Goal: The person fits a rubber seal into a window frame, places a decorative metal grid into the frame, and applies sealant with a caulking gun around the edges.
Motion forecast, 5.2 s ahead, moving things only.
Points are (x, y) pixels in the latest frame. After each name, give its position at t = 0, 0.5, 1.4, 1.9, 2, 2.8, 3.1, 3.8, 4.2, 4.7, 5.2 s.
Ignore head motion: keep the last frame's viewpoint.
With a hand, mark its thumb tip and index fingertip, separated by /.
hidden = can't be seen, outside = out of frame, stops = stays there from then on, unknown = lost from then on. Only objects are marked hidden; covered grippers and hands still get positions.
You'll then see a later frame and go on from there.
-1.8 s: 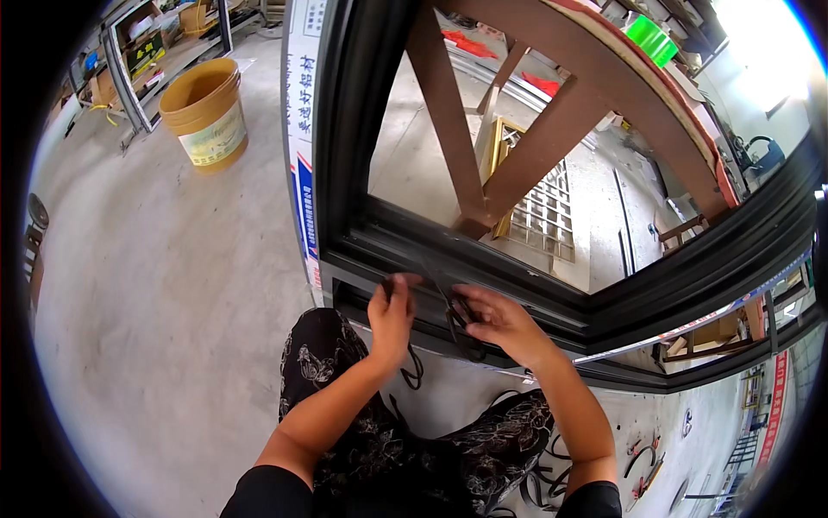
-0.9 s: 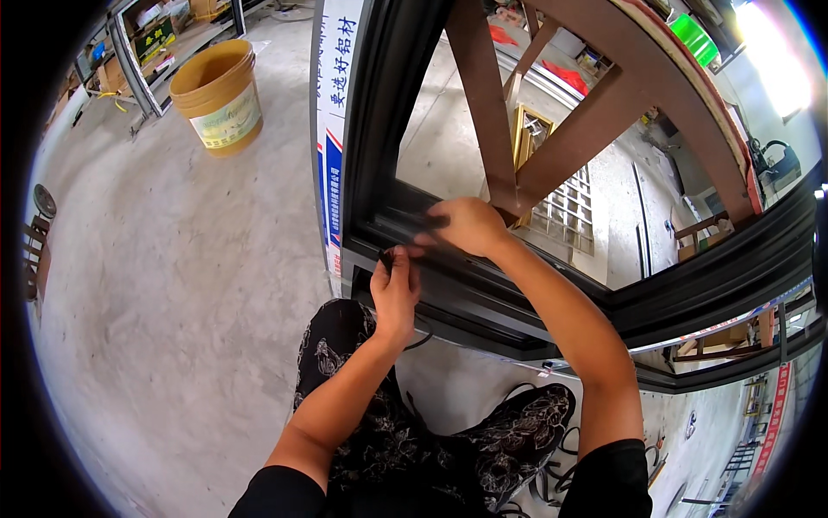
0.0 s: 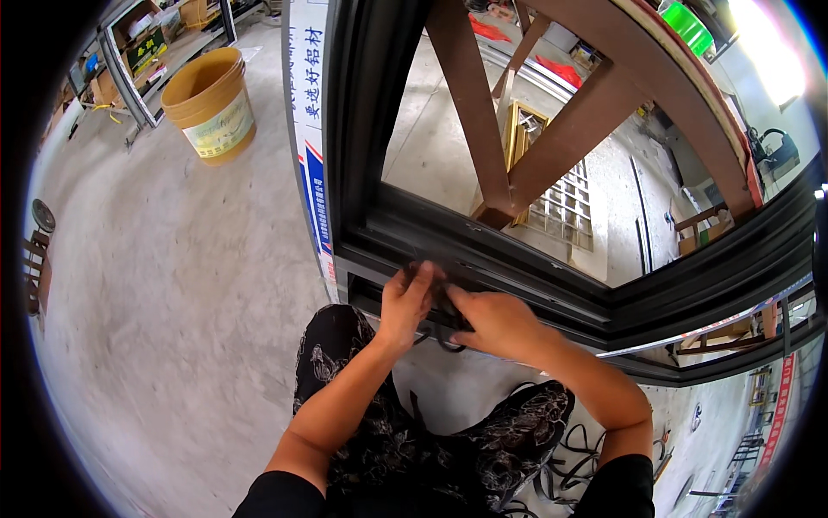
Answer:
black scissors: (442, 313) (434, 316) (433, 317) (432, 316) (432, 315) (430, 315) (432, 314) (434, 315) (434, 315) (429, 313) (460, 350)
black rubber seal strip: (410, 276) (405, 276) (405, 277) (403, 275) (403, 275) (400, 276) (402, 274) (404, 274) (405, 274) (398, 270) (447, 312)
right hand: (456, 331)/(455, 296) (375, 188)/(384, 183) (380, 175)/(386, 172) (385, 172)/(391, 165) (387, 173)/(391, 168) (380, 175)/(381, 169) (379, 163)/(381, 162) (386, 177)/(385, 165) (382, 150)/(389, 147) (391, 165)/(400, 163) (444, 360)/(455, 322)

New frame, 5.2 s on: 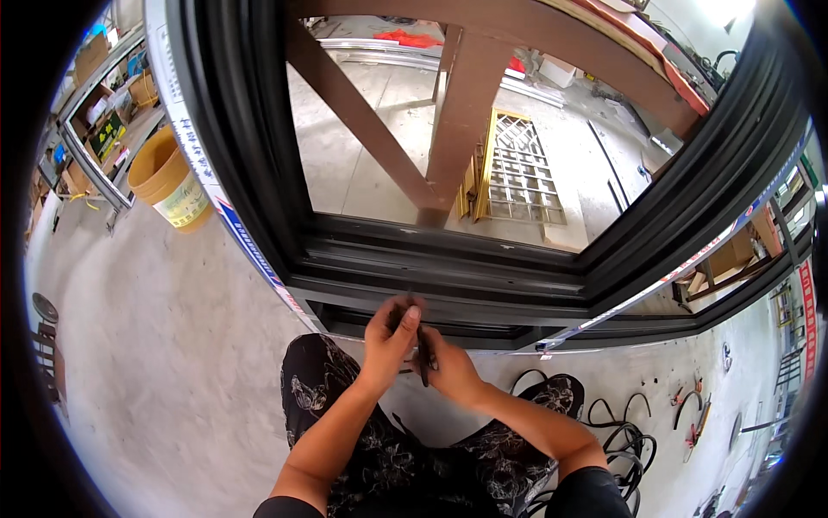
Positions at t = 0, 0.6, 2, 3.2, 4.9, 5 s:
black scissors: (422, 352) (423, 375) (450, 370) stops
black rubber seal strip: (395, 317) (427, 319) (434, 334) (369, 319) (412, 270) (414, 271)
black rubber seal strip: hidden (409, 300) (440, 277) (512, 235) (516, 242) (517, 243)
left hand: (411, 307)/(415, 305) (422, 295)/(433, 288) (430, 295)/(423, 281) (484, 231)/(484, 225) (498, 246)/(489, 243) (499, 246)/(490, 244)
right hand: (416, 366)/(419, 327) (417, 362)/(416, 359) (453, 265)/(456, 258) (536, 256)/(542, 250) (538, 248)/(545, 247) (536, 248)/(544, 247)

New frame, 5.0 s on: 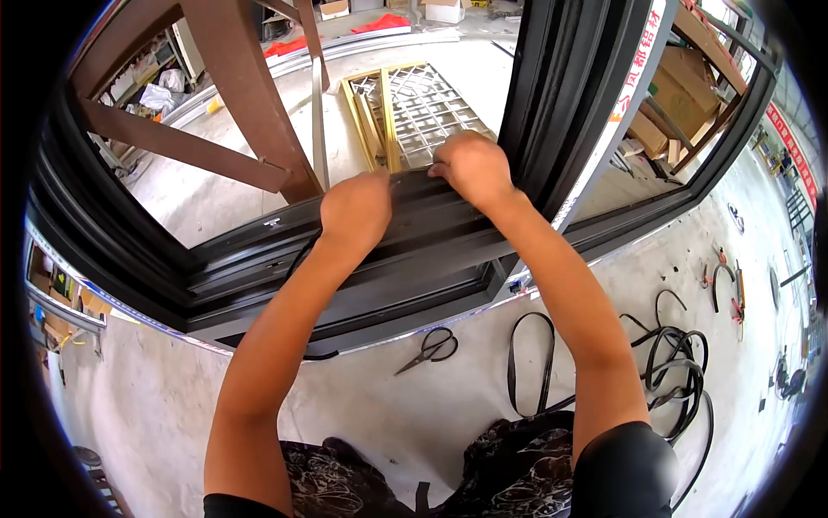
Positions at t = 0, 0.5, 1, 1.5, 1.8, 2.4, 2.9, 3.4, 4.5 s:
black rubber seal strip: (298, 262) (260, 307) (240, 315) (233, 316) (234, 321) (233, 309) (250, 308) (224, 310) (235, 317)
black rubber seal strip: (409, 175) (343, 191) (336, 187) (343, 189) (354, 186) (335, 194) (362, 187) (337, 189) (322, 196)
left hand: (386, 188)/(375, 191) (299, 220)/(297, 244) (276, 208)/(272, 206) (274, 211)/(268, 218) (279, 210)/(272, 215) (279, 209)/(274, 217) (313, 208)/(310, 220) (263, 228)/(262, 240) (258, 213)/(252, 220)
right hand: (437, 170)/(449, 165) (415, 178)/(431, 170) (402, 178)/(414, 168) (442, 162)/(442, 158) (459, 159)/(461, 154) (389, 175)/(385, 174) (432, 163)/(424, 158) (427, 171)/(421, 162) (395, 182)/(410, 171)

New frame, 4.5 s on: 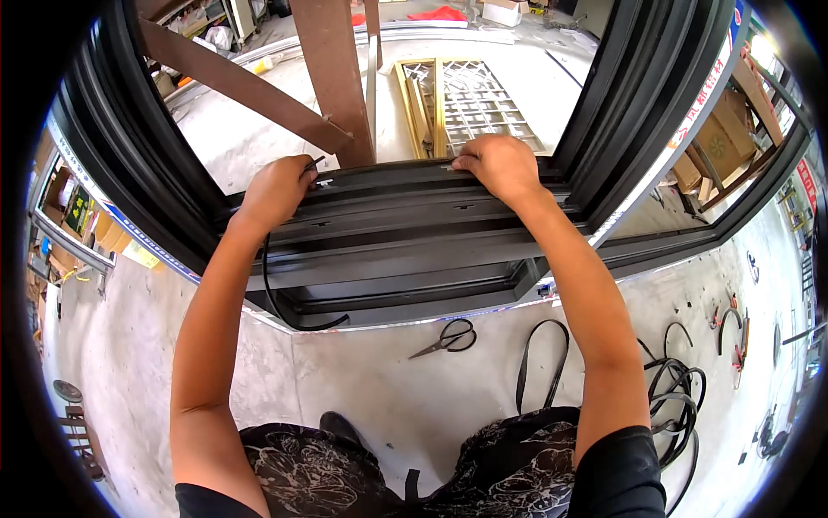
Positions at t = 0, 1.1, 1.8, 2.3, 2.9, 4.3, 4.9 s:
black rubber seal strip: (267, 272) (269, 275) (271, 279) (274, 282) (271, 293) (259, 318) (253, 326)
black rubber seal strip: (382, 166) (367, 168) (355, 171) (343, 174) (340, 176) (350, 172) (330, 177)
left hand: (312, 171)/(304, 177) (316, 171)/(306, 176) (318, 172)/(309, 176) (321, 173)/(314, 174) (322, 178)/(319, 168) (335, 179)/(324, 175) (311, 184)/(303, 179)
right hand: (456, 166)/(470, 159) (413, 166)/(431, 164) (382, 171)/(402, 171) (364, 173)/(381, 171) (346, 176)/(361, 175) (365, 173)/(375, 175) (358, 178)/(358, 179)

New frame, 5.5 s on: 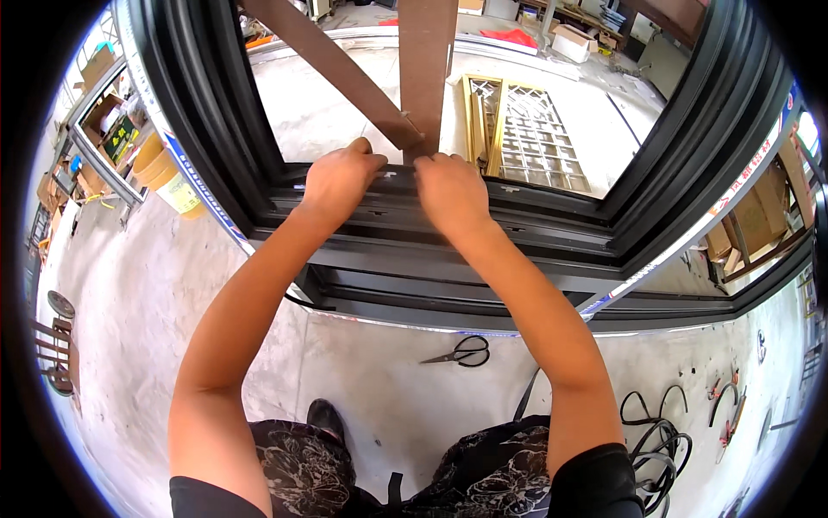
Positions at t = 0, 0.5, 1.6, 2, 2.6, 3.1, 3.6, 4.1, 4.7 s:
black rubber seal strip: (292, 299) (282, 296) (272, 296) (270, 292) (275, 296) (280, 299) (305, 314) (288, 308) (256, 282)
black rubber seal strip: (401, 168) (390, 170) (356, 169) (347, 168) (350, 169) (368, 171) (349, 174) (349, 172) (412, 173)
left hand: (375, 172)/(374, 166) (346, 173)/(347, 165) (346, 172)/(344, 164) (330, 173)/(330, 163) unknown
right hand: (423, 176)/(427, 177) (417, 176)/(426, 177) (363, 174)/(375, 178) (359, 172)/(376, 178) (363, 169)/(375, 163) (383, 168)/(395, 165) (370, 169)/(379, 163) (357, 170)/(373, 168) (321, 170)/(341, 169)

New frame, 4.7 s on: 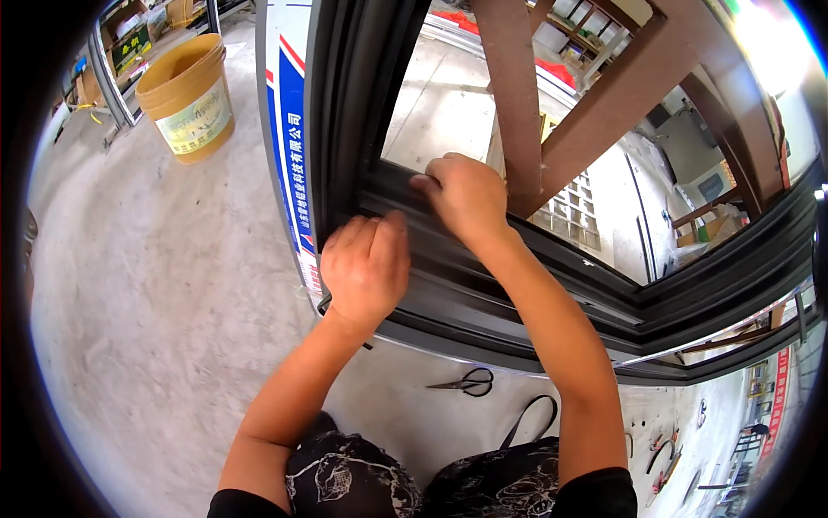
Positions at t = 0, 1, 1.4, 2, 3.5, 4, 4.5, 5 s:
black rubber seal strip: (322, 307) (326, 303) (320, 306) (330, 308) (404, 300) (417, 275) (484, 370) (400, 223)
black rubber seal strip: (524, 227) (507, 219) (526, 228) (517, 224) (511, 220) stops
left hand: (396, 229)/(399, 219) (396, 231)/(401, 221) (397, 229)/(402, 221) (397, 229)/(402, 221) (368, 249)/(408, 226) (377, 266)/(373, 240) (374, 211)/(384, 196) (351, 217)/(350, 206)
right hand: (418, 181)/(440, 188) (390, 168)/(409, 178) (415, 183)/(430, 186) (406, 174)/(421, 177) (411, 344)/(420, 333) (464, 289)/(466, 284) (448, 250)/(452, 247) (438, 241)/(440, 239)

